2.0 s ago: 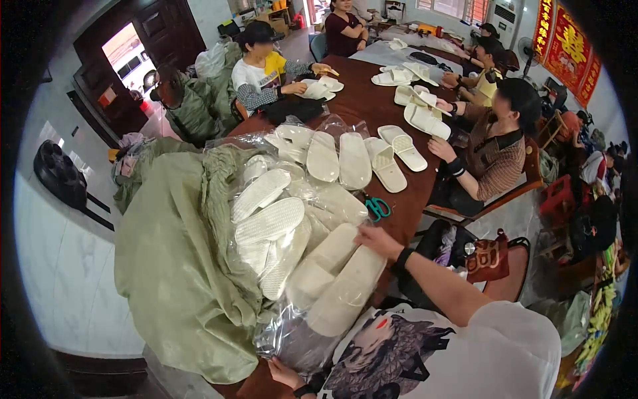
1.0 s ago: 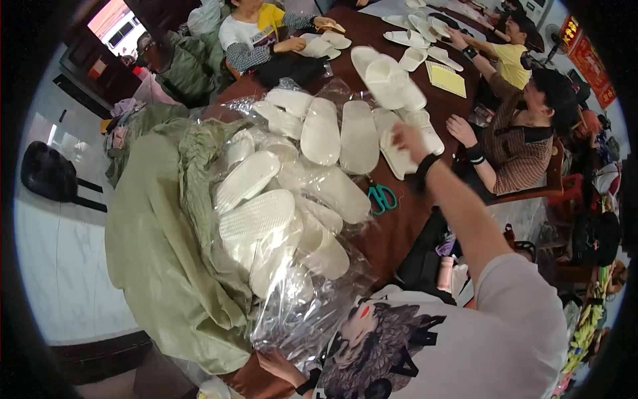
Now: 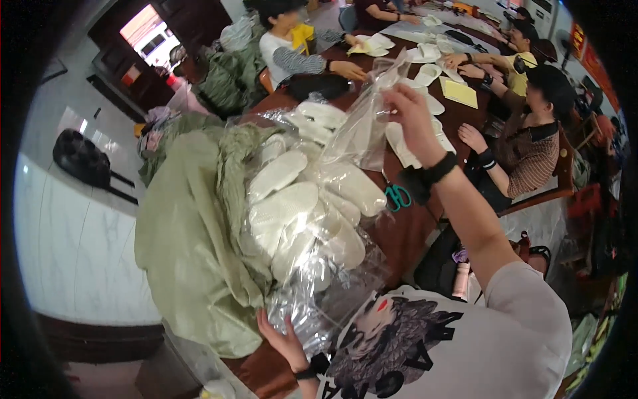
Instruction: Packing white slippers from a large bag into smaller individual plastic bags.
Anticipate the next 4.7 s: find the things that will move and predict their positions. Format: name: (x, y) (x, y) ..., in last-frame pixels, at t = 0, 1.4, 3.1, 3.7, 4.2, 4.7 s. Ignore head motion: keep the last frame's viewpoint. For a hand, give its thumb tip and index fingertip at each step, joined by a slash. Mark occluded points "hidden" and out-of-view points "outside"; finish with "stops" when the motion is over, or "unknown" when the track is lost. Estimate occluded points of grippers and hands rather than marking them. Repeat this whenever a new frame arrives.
white slipper: (351, 135) (311, 297) (304, 288) (315, 290) (314, 292) (337, 253)
white slipper: (373, 125) (335, 321) (329, 312) (350, 296) (349, 301) (378, 209)
clear plastic bag: (365, 118) (322, 309) (317, 303) (311, 317) (306, 320) (307, 314)
left hand: (288, 320)/(264, 310) (291, 337)/(288, 332) (310, 351)/(300, 349) (285, 350)/(269, 348) (295, 341)/(281, 338) (293, 342)/(283, 338)
right hand: (385, 95)/(386, 102) (347, 273)/(346, 273) (345, 281)/(338, 274) (344, 257)/(350, 254) (343, 263)/(342, 252) (390, 200)/(386, 194)

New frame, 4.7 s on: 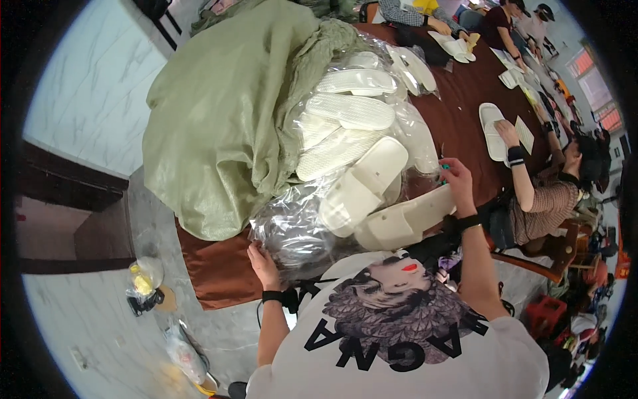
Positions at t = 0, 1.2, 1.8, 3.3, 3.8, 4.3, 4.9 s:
white slipper: (364, 186) (379, 173) (374, 175) (387, 182) stops
white slipper: (404, 219) (404, 219) (404, 219) (404, 219) (404, 219) (422, 167) (437, 150)
clear plastic bag: (294, 229) (307, 215) stops
left hand: (264, 252)/(258, 242) (409, 197)/(414, 182) (408, 185)/(405, 181) (242, 157)/(245, 159) (154, 266)/(158, 267) (168, 261)/(164, 260) (347, 219)/(347, 208)
right hand: (441, 170)/(440, 163) (456, 124)/(458, 125) (447, 185)/(450, 173) (453, 176)/(455, 161) (451, 160)/(450, 151) (430, 178)/(425, 171) (446, 182)/(447, 175)

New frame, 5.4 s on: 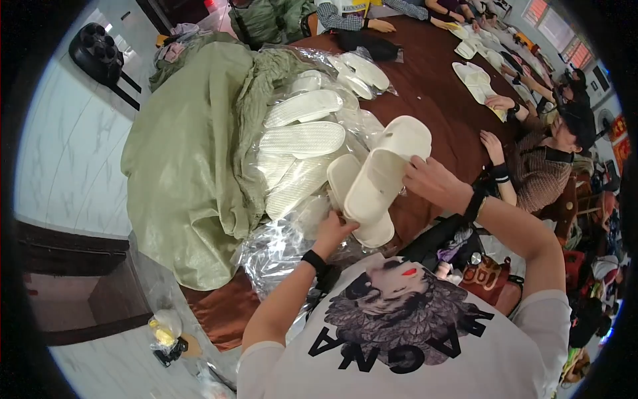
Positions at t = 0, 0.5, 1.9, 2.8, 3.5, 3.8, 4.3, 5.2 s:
white slipper: (349, 195) (365, 199) (451, 99) hidden hidden hidden hidden hidden
white slipper: (387, 170) (411, 143) (454, 96) hidden hidden hidden hidden hidden
pair of white slippers: (303, 108) (303, 108) (287, 95) (302, 252) (309, 255) (313, 251) (311, 247) (304, 245)
clear plastic bag: (303, 108) (303, 108) (287, 95) (302, 250) (299, 253) (300, 251) (301, 245) (296, 244)
left hand: (356, 224)/(341, 212) (354, 195)/(348, 188) (284, 90)/(285, 77) (264, 280)/(261, 274) (270, 271)/(270, 266) (272, 271)/(271, 265) (261, 268)/(262, 262) (260, 282)/(263, 281)
right hand: (418, 187)/(416, 184) (436, 160)/(433, 154) (399, 185)/(395, 176) (349, 208)/(343, 202) (333, 253)/(334, 247) (344, 256)/(334, 243) (349, 247)/(332, 227) (334, 226)/(330, 224)

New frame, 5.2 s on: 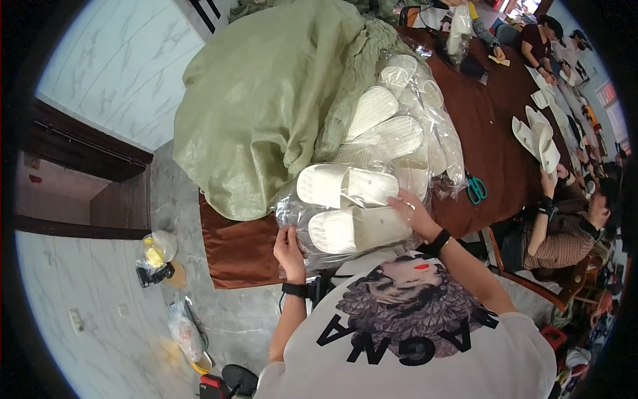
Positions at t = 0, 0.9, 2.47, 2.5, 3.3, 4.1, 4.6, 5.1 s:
pair of white slippers: (354, 207) (377, 192) (496, 133) stops
clear plastic bag: (344, 204) (339, 206) (364, 203) (364, 203) hidden hidden hidden hidden
pair of white slippers: (427, 95) (427, 95) (435, 107) (436, 105) (384, 197) (359, 226) (359, 226) (357, 213)
clear plastic bag: (427, 95) (427, 95) (436, 108) (438, 106) (391, 188) (362, 219) (353, 218) (346, 204)
left hand: (293, 228)/(297, 228) (291, 211)/(302, 213) (342, 233)/(332, 211) (341, 231)/(331, 211) (313, 225)/(314, 215) (325, 229)/(317, 217) (353, 252)/(355, 247) (351, 252)/(352, 246)
right hand: (391, 200)/(386, 197) (416, 192)/(410, 185) (444, 103)/(445, 99) (450, 99)/(450, 98) (434, 123)/(427, 123) (407, 219)/(405, 216) (388, 232)/(394, 225) (380, 220)/(373, 205)

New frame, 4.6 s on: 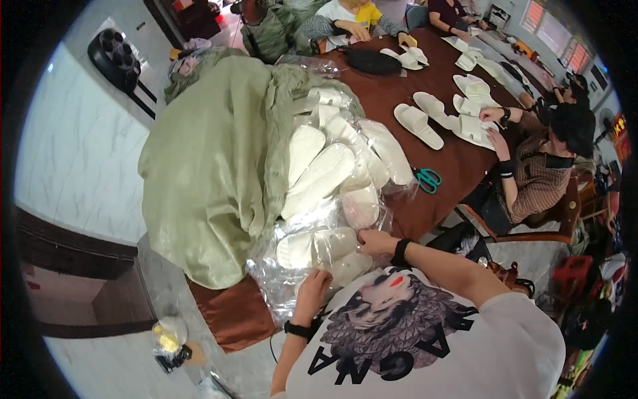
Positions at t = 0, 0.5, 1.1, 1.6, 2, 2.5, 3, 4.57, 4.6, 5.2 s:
pair of white slippers: (327, 256) (319, 246) (320, 251) (323, 250) (318, 257) (331, 252) (339, 242) (399, 107) stops
clear plastic bag: (319, 251) (307, 241) (305, 245) (309, 242) (309, 244) (314, 239) (310, 239) (318, 244) (312, 248) (312, 242)
left hand: (329, 281)/(328, 277) (326, 282)/(326, 276) (293, 277)/(288, 270) (292, 275)/(287, 267) (281, 273)/(276, 262) (268, 259)/(267, 258) (275, 270)/(283, 267) (282, 262)/(287, 270) (276, 264)/(282, 274) (284, 271)/(252, 265)
right hand: (359, 251)/(363, 242) (345, 244)/(335, 233) (345, 244)/(333, 238) (340, 227)/(335, 230) (341, 236)/(333, 231) (355, 222)/(346, 210) (363, 212)/(356, 204) (375, 225)/(358, 206) (371, 227)/(353, 208) (345, 246)/(326, 229)

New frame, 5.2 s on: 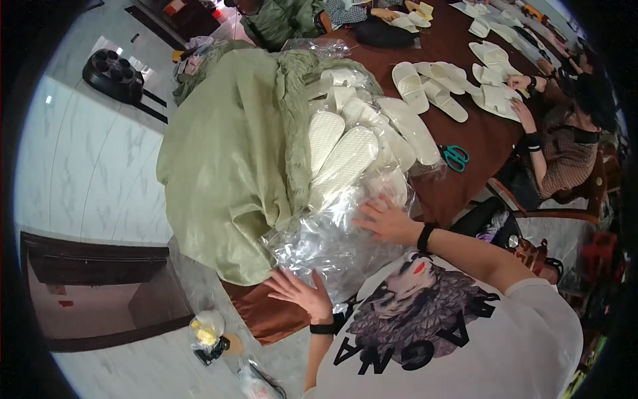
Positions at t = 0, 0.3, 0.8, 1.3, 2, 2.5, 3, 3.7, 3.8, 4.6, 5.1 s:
pair of white slippers: (404, 134) (404, 134) (404, 134) (434, 104) (339, 244) (337, 249) (335, 249) (416, 180) (428, 174) (423, 79) (409, 80)
clear plastic bag: (407, 138) (407, 138) (407, 138) (437, 99) (347, 223) (339, 239) (334, 241) (327, 244) (334, 238) (341, 231) (335, 233)
left hand: (315, 267)/(282, 265) (336, 271)/(309, 246) (319, 270)/(307, 258) (324, 263)/(316, 249) (276, 257)/(268, 248) (305, 269)/(286, 265) (302, 271)/(295, 267) (292, 275)/(288, 271) (295, 273)/(290, 269) (299, 272)/(287, 267) (331, 266)/(307, 256)
right hand: (375, 236)/(354, 221) (368, 241)/(347, 221) (422, 171)/(409, 148) (444, 67)/(439, 71) (391, 152)/(391, 157) (381, 221)/(380, 219) (361, 230)/(354, 214) (453, 156)/(449, 149) (462, 148)/(458, 142) (461, 97)/(450, 97) (364, 139)/(367, 134)

